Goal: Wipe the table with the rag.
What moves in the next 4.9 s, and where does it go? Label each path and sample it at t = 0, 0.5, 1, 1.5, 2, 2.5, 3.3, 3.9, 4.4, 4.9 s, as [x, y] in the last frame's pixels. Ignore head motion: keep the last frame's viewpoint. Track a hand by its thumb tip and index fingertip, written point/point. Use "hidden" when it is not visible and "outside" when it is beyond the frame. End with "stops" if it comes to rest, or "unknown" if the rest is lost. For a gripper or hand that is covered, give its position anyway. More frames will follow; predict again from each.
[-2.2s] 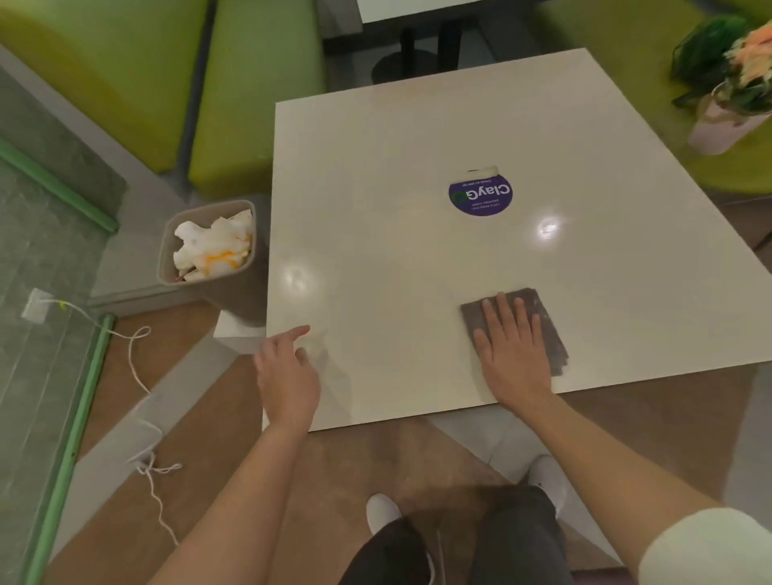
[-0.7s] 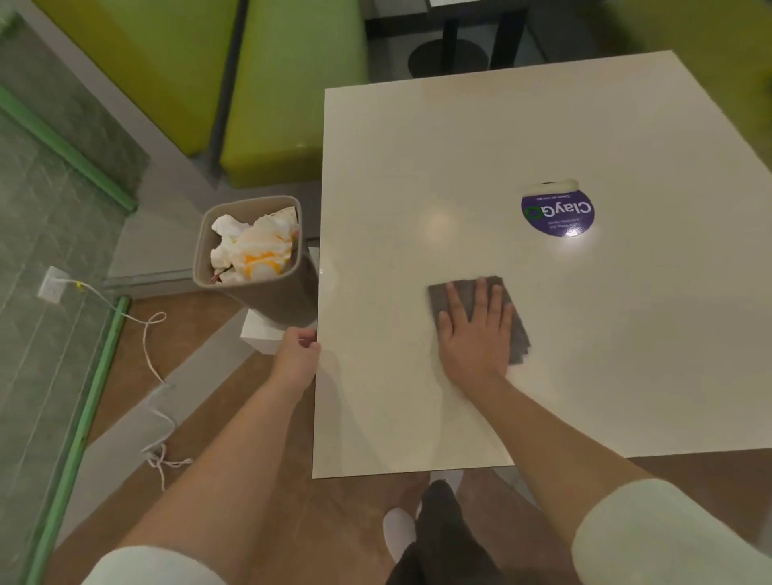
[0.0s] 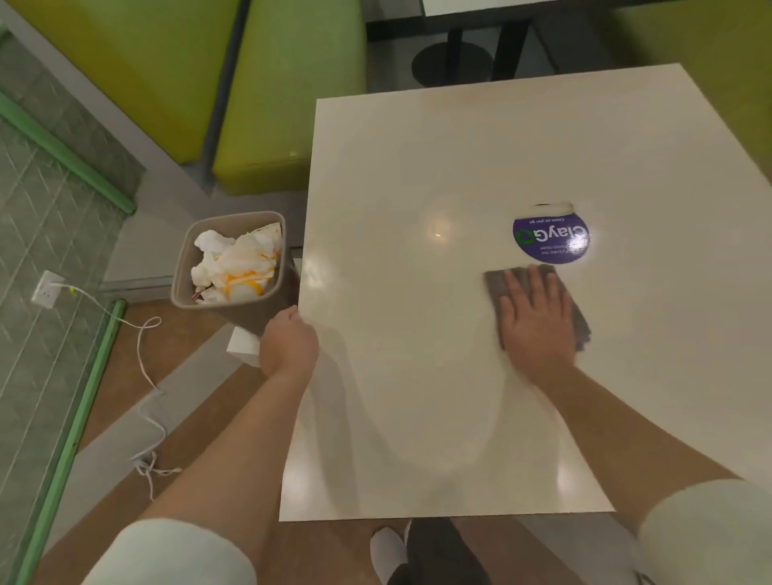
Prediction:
gray rag: [537, 309] [384, 306] [493, 275] [337, 290] [327, 357] [324, 375] [341, 304] [371, 235] [466, 233] [413, 203]
left hand: [289, 316]/[295, 310] [289, 297]/[295, 316] [296, 299]/[303, 295] [281, 319]/[295, 304] [259, 358]/[278, 337] [266, 384]/[279, 357] [286, 296]/[306, 310] [315, 225]/[314, 233] [333, 219]/[301, 218] [309, 206]/[309, 210]
right hand: [509, 299]/[514, 275] [354, 308]/[359, 283] [467, 263]/[479, 242] [306, 299]/[302, 279] [287, 376]/[290, 344] [285, 396]/[291, 359] [303, 313]/[307, 285] [347, 226]/[355, 206] [442, 215]/[464, 197] [391, 196]/[395, 180]

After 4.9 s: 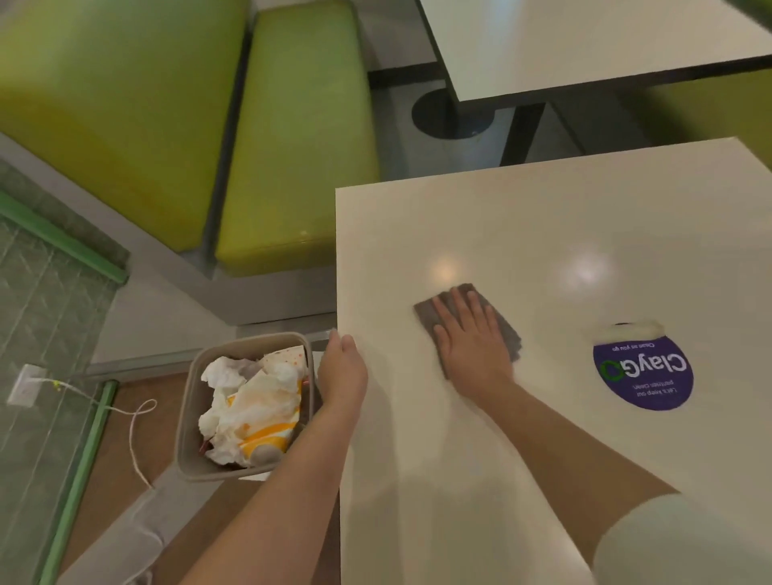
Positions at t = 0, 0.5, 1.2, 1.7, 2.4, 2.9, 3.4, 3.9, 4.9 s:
gray rag: [468, 328] [442, 296] [436, 250] [411, 205] [373, 199] [468, 191] [410, 199] [523, 200] [548, 258]
left hand: [343, 338]/[339, 333] [335, 332]/[340, 320] [338, 277]/[338, 276] [336, 242]/[333, 228] [333, 240]/[333, 224] [335, 242]/[334, 226] [331, 240]/[335, 224] [331, 240]/[334, 229] [332, 329]/[353, 328]
right hand: [443, 324]/[440, 295] [417, 290]/[420, 263] [408, 238]/[419, 216] [386, 198]/[386, 181] [347, 199]/[344, 186] [440, 178]/[450, 163] [384, 199]/[382, 183] [496, 186]/[506, 169] [519, 245]/[531, 222]

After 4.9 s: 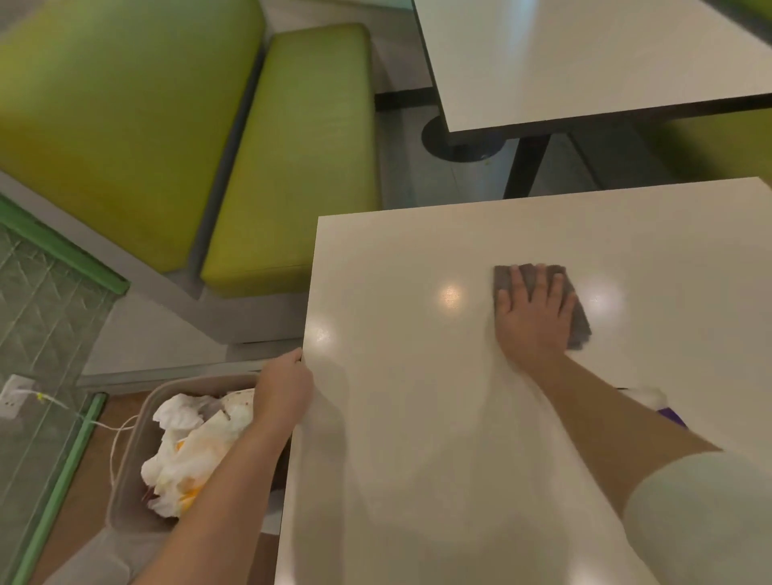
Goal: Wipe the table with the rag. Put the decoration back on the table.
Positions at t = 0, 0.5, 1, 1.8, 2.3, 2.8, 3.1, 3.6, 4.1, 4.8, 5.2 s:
gray rag: [540, 306] [460, 360] [415, 419] outside [421, 556] outside outside outside outside outside outside
left hand: [294, 375]/[318, 375] [310, 395]/[304, 398] [292, 462]/[307, 462] [299, 581]/[284, 547] outside outside outside outside outside outside outside
right hand: [507, 291]/[523, 264] [428, 359]/[423, 327] [379, 417]/[391, 373] [388, 584]/[406, 504] [371, 546]/[379, 489] outside/[474, 522] outside outside outside outside outside

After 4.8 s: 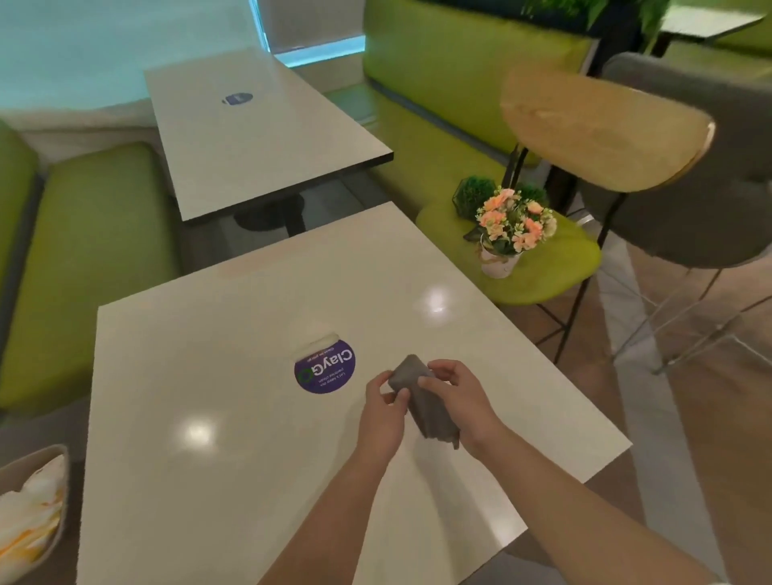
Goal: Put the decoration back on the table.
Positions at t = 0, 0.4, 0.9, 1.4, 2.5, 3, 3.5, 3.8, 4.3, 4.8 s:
gray rag: [425, 398] [514, 334] [590, 269] [571, 252] [560, 252] stops
pot of pink flowers: [510, 232] [510, 232] [510, 232] [510, 232] [504, 238] [495, 234] [384, 283] [339, 311] [315, 330] [322, 330]
left hand: [405, 387]/[392, 372] [502, 306]/[507, 320] [583, 239]/[572, 241] [572, 259]/[548, 244] [523, 260]/[496, 252] [522, 252]/[487, 239] [407, 315]/[367, 301] [367, 346]/[335, 324] [335, 364]/[300, 348] [343, 363]/[306, 346]
right hand: [422, 374]/[429, 364] [522, 306]/[529, 303] [609, 253]/[585, 266] [594, 247]/[586, 240] [532, 254]/[523, 250] [516, 260]/[508, 252] [427, 313]/[414, 311] [357, 328]/[356, 318] [326, 346]/[332, 332] [332, 344]/[337, 328]

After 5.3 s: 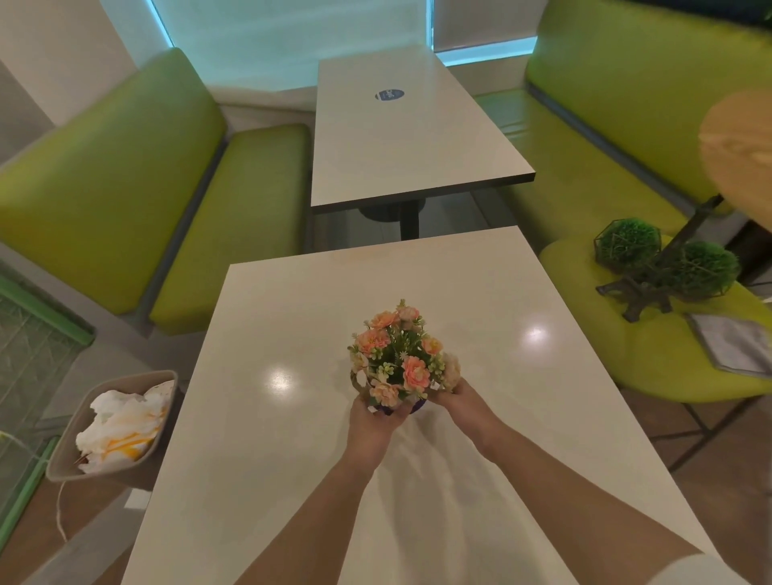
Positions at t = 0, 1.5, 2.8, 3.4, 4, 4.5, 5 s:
black Eiffel Tower model: [650, 279] [648, 276] [424, 269] [386, 308] [389, 308] [387, 307] [389, 315]
left hand: [415, 403]/[396, 391] [670, 270]/[645, 261] [423, 254]/[422, 247] [384, 302]/[385, 294] [386, 305]/[389, 300] [378, 299]/[378, 300] [405, 186]/[404, 191]
right hand: [419, 389]/[422, 370] [669, 288]/[660, 278] [438, 263]/[433, 262] [393, 305]/[392, 311] [402, 315]/[398, 311] [415, 312]/[406, 310] [488, 272]/[475, 269]

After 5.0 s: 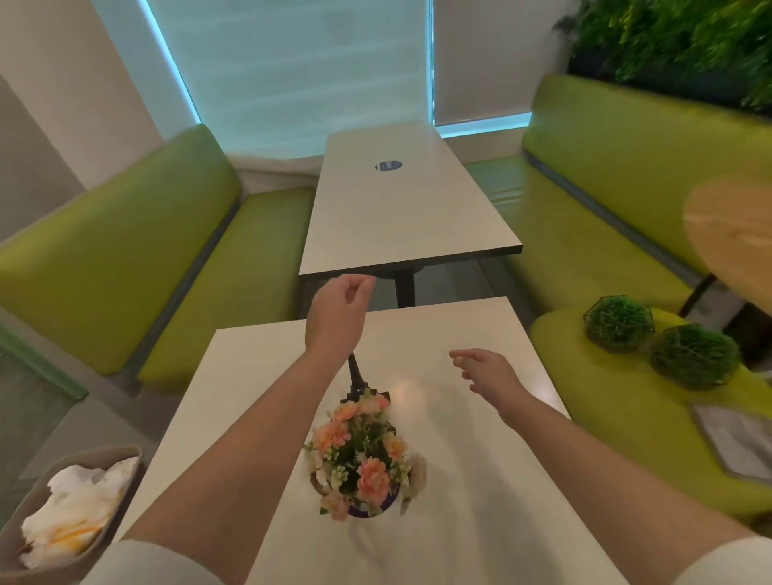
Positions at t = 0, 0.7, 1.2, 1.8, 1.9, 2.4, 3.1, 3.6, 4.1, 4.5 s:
green plant ball in wire frame: [619, 323] [619, 323] [624, 320] [613, 330] [606, 339] [526, 410] [445, 412] [426, 398] stops
left hand: [368, 277]/[370, 278] [598, 316]/[587, 318] [626, 311]/[587, 319] [614, 333]/[580, 328] [604, 340]/[572, 333] [515, 411]/[491, 398] [431, 421]/[420, 430] [419, 412]/[408, 423] [423, 413]/[409, 427] [499, 408]/[480, 416]
right hand: [462, 358]/[451, 353] [645, 327]/[638, 323] [655, 305]/[661, 298] [644, 311]/[640, 311] [638, 319]/[630, 318] [552, 403]/[547, 398] [470, 402]/[468, 399] [447, 387]/[448, 382] [454, 384]/[451, 380] [552, 380]/[547, 382]

